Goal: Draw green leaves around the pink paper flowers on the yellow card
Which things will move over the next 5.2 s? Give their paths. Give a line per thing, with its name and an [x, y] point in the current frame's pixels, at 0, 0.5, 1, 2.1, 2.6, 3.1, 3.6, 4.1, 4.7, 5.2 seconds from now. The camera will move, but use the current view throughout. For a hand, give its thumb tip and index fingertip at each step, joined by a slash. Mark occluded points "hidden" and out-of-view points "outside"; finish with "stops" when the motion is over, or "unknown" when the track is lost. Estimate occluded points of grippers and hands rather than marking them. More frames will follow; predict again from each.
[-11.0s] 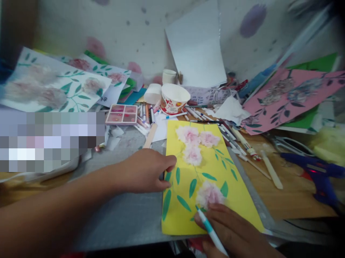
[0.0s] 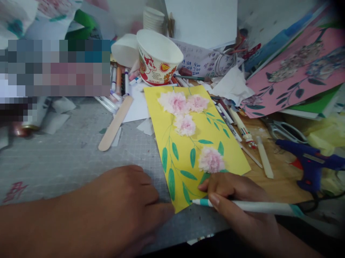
white and teal marker pen: [247, 206] [247, 204] [245, 204] [236, 197] [230, 194] [246, 185] [223, 191] [225, 187] [245, 199] [261, 161]
right hand: [212, 192]/[225, 214] [210, 192]/[224, 212] [210, 191]/[221, 210] [204, 181]/[212, 199] [201, 180]/[204, 193] [206, 171]/[212, 183] [196, 174]/[202, 189] [195, 171]/[203, 188] [216, 184]/[220, 202] [253, 156]/[240, 152]

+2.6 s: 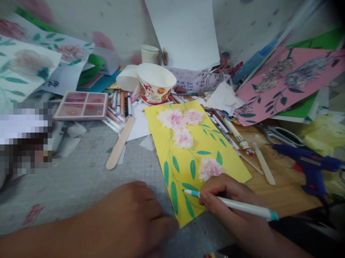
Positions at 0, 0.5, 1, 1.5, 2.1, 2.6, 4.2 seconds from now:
yellow card with pink paper flowers: [193, 155] [193, 155] [193, 155] [193, 155] [193, 155] [192, 152] [185, 156]
white and teal marker pen: [231, 204] [242, 193] [224, 201] [225, 197] [241, 207] [260, 167] [276, 178]
left hand: [162, 248]/[168, 236] [159, 245]/[167, 239] [161, 254]/[171, 239] [158, 257]/[168, 241] [162, 253]/[161, 244] [143, 157]/[153, 150] [175, 221]/[194, 204]
right hand: [202, 191]/[206, 205] [205, 182]/[212, 193] [197, 186]/[204, 200] [196, 183]/[205, 200] [215, 194]/[221, 213] [251, 164]/[239, 161] [249, 164]/[231, 167]

